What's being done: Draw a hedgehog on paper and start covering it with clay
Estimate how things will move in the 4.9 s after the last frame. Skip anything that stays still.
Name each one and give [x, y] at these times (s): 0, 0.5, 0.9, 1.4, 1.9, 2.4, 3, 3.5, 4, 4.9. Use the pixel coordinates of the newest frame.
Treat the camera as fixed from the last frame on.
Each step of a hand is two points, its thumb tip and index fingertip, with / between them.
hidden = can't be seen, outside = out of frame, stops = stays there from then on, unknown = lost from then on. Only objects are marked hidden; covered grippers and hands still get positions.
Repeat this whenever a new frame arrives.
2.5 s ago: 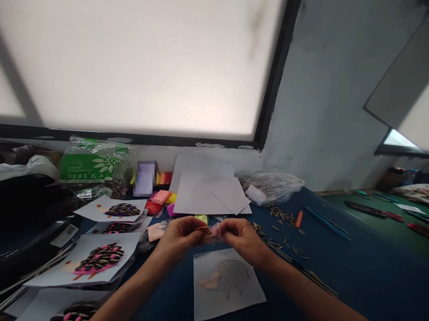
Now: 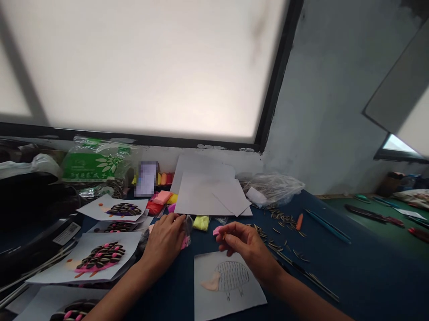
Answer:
small bag of brown clay: [187, 224] [177, 223] stops
left hand: [185, 226]/[190, 218] [203, 233]/[213, 236] [208, 241]/[214, 246] [209, 245]/[215, 243] [232, 251]/[233, 256] [234, 252]/[223, 257] [239, 247]/[233, 272] [235, 239]/[241, 264] [237, 240]/[241, 264] [239, 256]/[233, 276]
right hand: [222, 235]/[217, 234] [228, 258]/[226, 256] [223, 259]/[223, 258] [222, 255]/[227, 262] [227, 250]/[219, 244] [225, 257]/[221, 237] [223, 255]/[220, 243] [224, 263]/[221, 240] [225, 258]/[225, 240] [226, 261]/[223, 260]

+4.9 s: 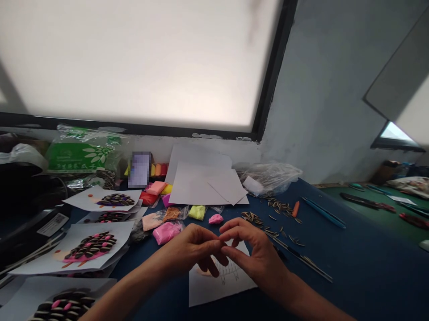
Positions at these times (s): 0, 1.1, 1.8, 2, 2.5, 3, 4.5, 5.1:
tiny brown clay ball: [221, 241] hidden hidden hidden hidden hidden [198, 270] [198, 270]
left hand: [234, 241]/[228, 262] [198, 254]/[199, 246] [184, 256]/[199, 248] [184, 256]/[198, 248] [186, 257]/[198, 248] [187, 257]/[198, 248] [199, 231]/[198, 220] unknown
right hand: [221, 247]/[217, 246] [202, 263]/[197, 269] [199, 263]/[197, 273] [204, 268]/[195, 274] [208, 267]/[196, 277] [210, 266]/[194, 271] [192, 214]/[183, 214] [156, 219]/[150, 211]

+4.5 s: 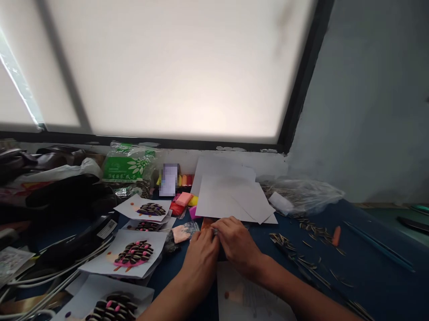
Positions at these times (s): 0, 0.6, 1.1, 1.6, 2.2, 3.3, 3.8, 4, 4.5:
small bag of black clay: [170, 246] [169, 245] [212, 227] [238, 245] [237, 265] [235, 263] [236, 266] stops
right hand: [217, 231]/[209, 230] [183, 232]/[177, 223] [219, 228]/[211, 233] [249, 257]/[243, 261] [253, 245]/[255, 263] [252, 264]/[258, 265] [248, 257]/[254, 261] [250, 259]/[262, 260] [251, 255]/[242, 262]

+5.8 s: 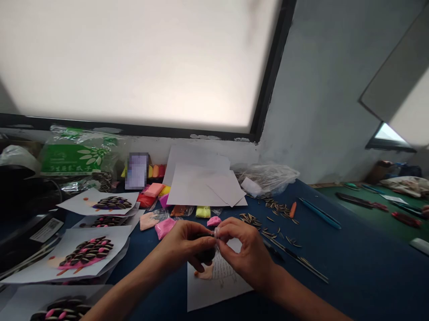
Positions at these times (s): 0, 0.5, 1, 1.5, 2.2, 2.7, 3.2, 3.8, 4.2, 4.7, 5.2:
small bag of black clay: [206, 251] [194, 241] [180, 238] [170, 231] stops
tiny black clay ball: hidden [222, 228] [221, 234] [216, 233] [204, 224] hidden hidden hidden hidden [220, 249] [214, 261]
left hand: [225, 237]/[218, 246] [208, 230]/[201, 236] [178, 230]/[185, 228] [228, 231]/[226, 253] [213, 218]/[200, 240] [221, 237]/[220, 239] [222, 230]/[205, 249] [236, 242]/[236, 268] [229, 230]/[237, 263] [226, 231]/[232, 268] [191, 284]/[205, 248]
right hand: [219, 239]/[214, 243] [221, 230]/[219, 234] [221, 234]/[217, 237] [214, 237]/[215, 239] [220, 242]/[213, 250] [227, 241]/[220, 246] [223, 243]/[218, 246] [214, 254]/[214, 245] [217, 257]/[214, 242] [221, 252]/[218, 255] [216, 260]/[213, 268]

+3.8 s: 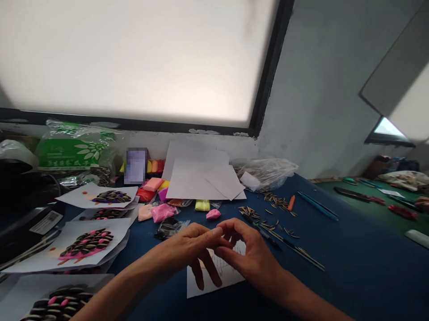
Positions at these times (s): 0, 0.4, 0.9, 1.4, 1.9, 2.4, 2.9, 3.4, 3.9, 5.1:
tiny black clay ball: hidden hidden [219, 238] [214, 251] [210, 255] stops
left hand: [235, 230]/[235, 257] [228, 219]/[236, 252] [225, 220]/[231, 257] [191, 273]/[205, 239] [189, 277]/[207, 239] stops
right hand: [213, 244]/[214, 235] [216, 246]/[213, 233] [220, 241]/[218, 244] [216, 250]/[213, 258] [213, 253]/[209, 260] [214, 255]/[207, 260] [212, 256]/[206, 262] [213, 256]/[203, 259] [222, 257]/[203, 255] [220, 254]/[204, 258]

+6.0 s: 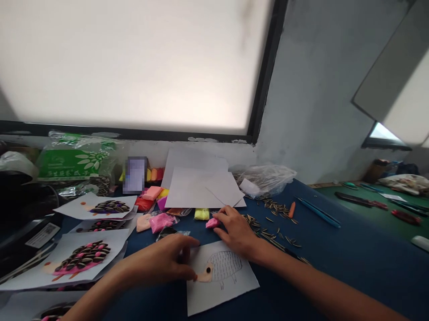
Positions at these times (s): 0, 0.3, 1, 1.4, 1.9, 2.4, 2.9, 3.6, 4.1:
lump of pink clay: [212, 223] [215, 224] [223, 253] [231, 244] [227, 244] [228, 249] stops
left hand: [195, 277]/[202, 246] [202, 245]/[203, 234] [239, 246]/[229, 256] [243, 243]/[232, 223] [244, 254]/[231, 245] [241, 263]/[230, 257] [229, 235]/[220, 240] [233, 265]/[221, 251] [240, 261]/[232, 263]
right hand: [217, 227]/[211, 219] [215, 230]/[215, 226] [217, 268]/[220, 240] [227, 252]/[226, 246] [227, 243]/[229, 253] [228, 239]/[228, 256] [223, 251]/[229, 256] [225, 243]/[226, 260] [225, 246]/[225, 255]

